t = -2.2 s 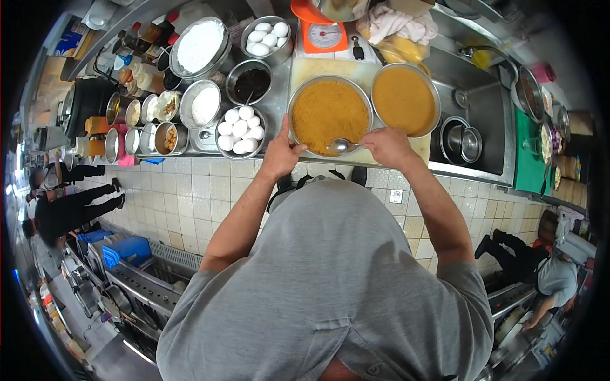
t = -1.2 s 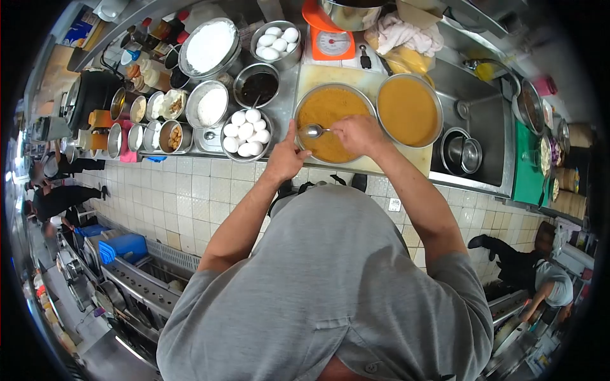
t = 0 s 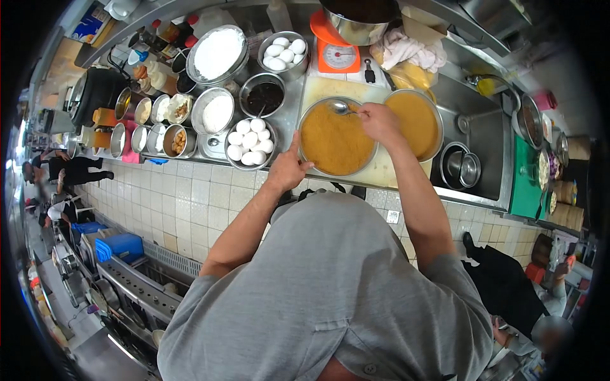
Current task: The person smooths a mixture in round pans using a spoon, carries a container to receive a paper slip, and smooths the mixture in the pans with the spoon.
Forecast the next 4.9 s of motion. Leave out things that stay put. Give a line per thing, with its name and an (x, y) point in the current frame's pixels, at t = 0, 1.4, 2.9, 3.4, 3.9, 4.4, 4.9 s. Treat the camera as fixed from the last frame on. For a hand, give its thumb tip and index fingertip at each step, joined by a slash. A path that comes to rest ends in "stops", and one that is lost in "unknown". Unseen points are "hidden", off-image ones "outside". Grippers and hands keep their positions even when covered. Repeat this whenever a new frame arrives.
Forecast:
metal spoon: (347, 110) (341, 145) (362, 158) (356, 165) (331, 157) (324, 136) (343, 117)
left hand: (310, 165)/(291, 131) (318, 171)/(292, 132) (304, 146)/(295, 116) (308, 156)/(296, 120) (309, 164)/(292, 122) unknown
right hand: (363, 115)/(359, 114) (359, 151)/(355, 149) (380, 161)/(375, 161) (376, 169)/(371, 168) (351, 162)/(345, 161) (342, 137)/(337, 137) (359, 119)/(354, 118)

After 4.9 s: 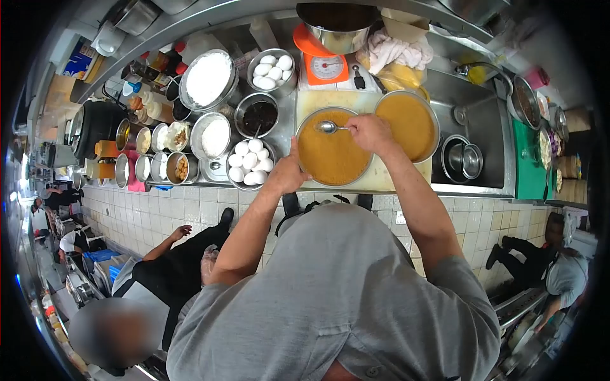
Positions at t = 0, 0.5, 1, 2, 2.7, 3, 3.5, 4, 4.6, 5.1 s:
metal spoon: (336, 128) (358, 123) (358, 160) (338, 156) (359, 165) (358, 161) (357, 166) (339, 144) (346, 120) (351, 154)
left hand: (309, 177)/(287, 138) (308, 176)/(287, 137) (304, 170)/(292, 135) (306, 173)/(291, 139) (306, 173)/(290, 139) (306, 172)/(290, 139) (306, 173)/(289, 140) (305, 171)/(288, 137) (300, 172)/(288, 137) (302, 166)/(288, 137)
right hand: (353, 128)/(348, 127) (373, 128)/(368, 127) (376, 164)/(372, 163) (355, 156)/(352, 155) (375, 171)/(373, 168) (374, 168)/(373, 166) (373, 172)/(372, 169) (354, 147)/(353, 146) (360, 125)/(358, 125) (367, 161)/(366, 159)

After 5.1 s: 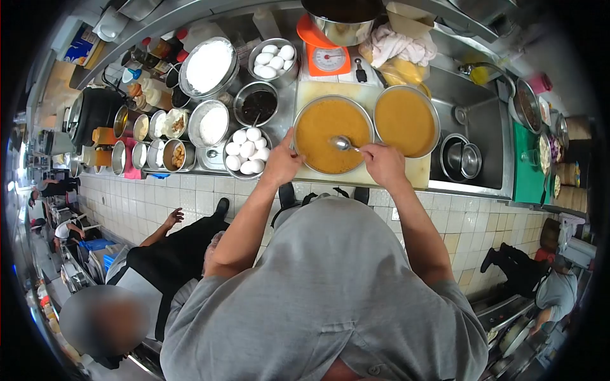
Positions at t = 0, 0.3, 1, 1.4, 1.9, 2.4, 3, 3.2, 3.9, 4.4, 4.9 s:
metal spoon: (350, 146) (353, 163) (322, 150) (325, 117) (331, 113) (361, 118) (353, 157) (345, 159) (334, 169) (319, 138) (334, 113)
left hand: (299, 157)/(287, 126) (303, 163)/(287, 131) (302, 162)/(286, 130) (295, 155)/(287, 120) (296, 154)/(289, 120) (297, 154)/(289, 121) (305, 168)/(291, 136) (303, 166)/(283, 132) stops
right hand: (366, 153)/(364, 152) (369, 163)/(367, 163) (337, 154)/(334, 154) (340, 118)/(336, 117) (346, 112)/(342, 112) (373, 124)/(371, 123) (369, 161)/(369, 159) (363, 159)/(361, 157) (348, 167)/(349, 164) (334, 138)/(331, 138) (349, 112)/(345, 110)

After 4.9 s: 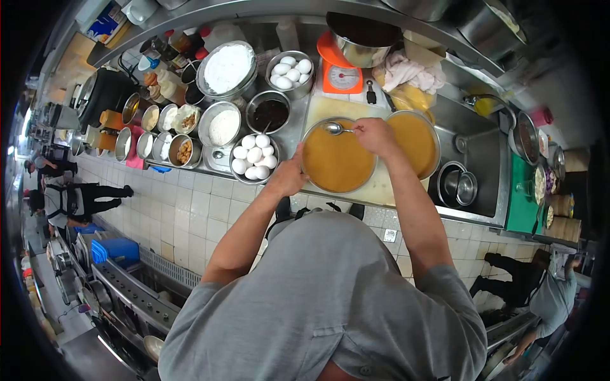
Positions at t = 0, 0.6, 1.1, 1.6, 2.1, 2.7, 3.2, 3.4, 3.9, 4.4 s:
metal spoon: (343, 130) (368, 162) (360, 173) (362, 177) (364, 177) (358, 181) stops
orange kitchen scale: (340, 70) (340, 70) (340, 70) (340, 70) (340, 70) (340, 71) (328, 58) (341, 63) (333, 67) (110, 194)
steel mixing bowl of brown crumb mixture: (362, 40) (362, 40) (362, 40) (362, 40) (362, 40) (362, 40) (382, 57) (417, 101) (441, 123) (349, 67)
left hand: (307, 175)/(296, 140) (305, 173)/(298, 140) (303, 167)/(298, 140) (309, 174)/(303, 142) (311, 178)/(299, 146) (352, 99)/(325, 74) (364, 73)/(328, 63) (361, 77)/(327, 62) (367, 94)/(348, 72) (136, 191)/(126, 200)
right hand: (357, 131)/(354, 129) (381, 171)/(379, 169) (374, 181)/(372, 178) (377, 183)/(374, 179) (373, 189)/(370, 184) (402, 58)/(399, 64) (406, 79)/(406, 77) (438, 134)/(439, 123) (453, 157)/(455, 148) (369, 83)/(370, 82)

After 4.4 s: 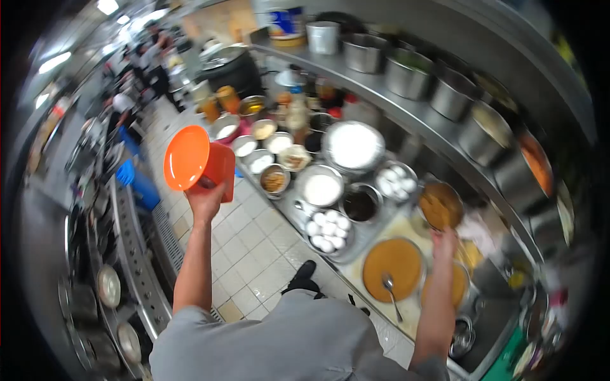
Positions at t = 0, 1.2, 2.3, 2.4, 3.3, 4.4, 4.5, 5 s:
orange kitchen scale: (202, 165) (120, 153) (150, 83) (156, 79) (165, 64) stops
white paper slip: hidden hidden (137, 65) (137, 65) (144, 64) (133, 64) (139, 62) (216, 28)
left hand: (224, 183)/(211, 181) (137, 163)/(127, 163) (158, 89)/(149, 90) (164, 84)/(155, 83) (155, 79)/(156, 80) (166, 79)/(172, 77) (172, 79)/(180, 76) (225, 25)/(231, 20)
right hand: (445, 225)/(446, 224) (196, 190)/(198, 190) (204, 137)/(208, 139) (202, 141)/(206, 144) (178, 137)/(180, 141) (179, 209)/(180, 213) (181, 211)/(181, 215) (195, 229)/(194, 232)

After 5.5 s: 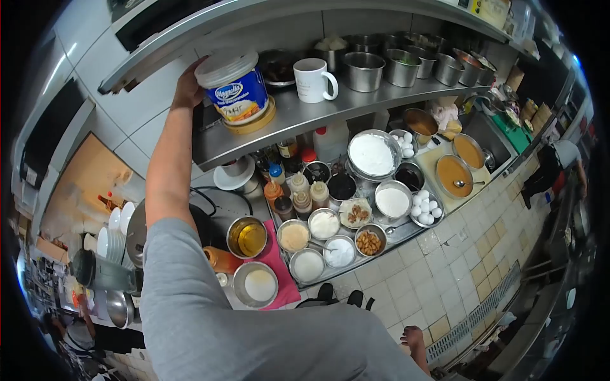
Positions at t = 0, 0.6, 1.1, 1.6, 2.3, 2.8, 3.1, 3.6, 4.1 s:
metal spoon: (467, 184) (467, 184) (467, 184) (467, 184) (467, 169) (463, 173) (468, 178) (470, 184) (463, 188)
left hand: (202, 65)/(207, 58) (225, 62)/(234, 61) (191, 74)/(198, 67) (205, 230)/(201, 222) (466, 199)/(450, 182) (460, 197)/(443, 186) stops
right hand: (403, 329)/(404, 328) (389, 340)/(389, 338) (428, 285)/(428, 283) (475, 189)/(474, 185) (478, 169)/(474, 168) (474, 172)/(470, 173) (477, 174)/(475, 175) (478, 178)/(476, 180) (472, 181)/(469, 183)

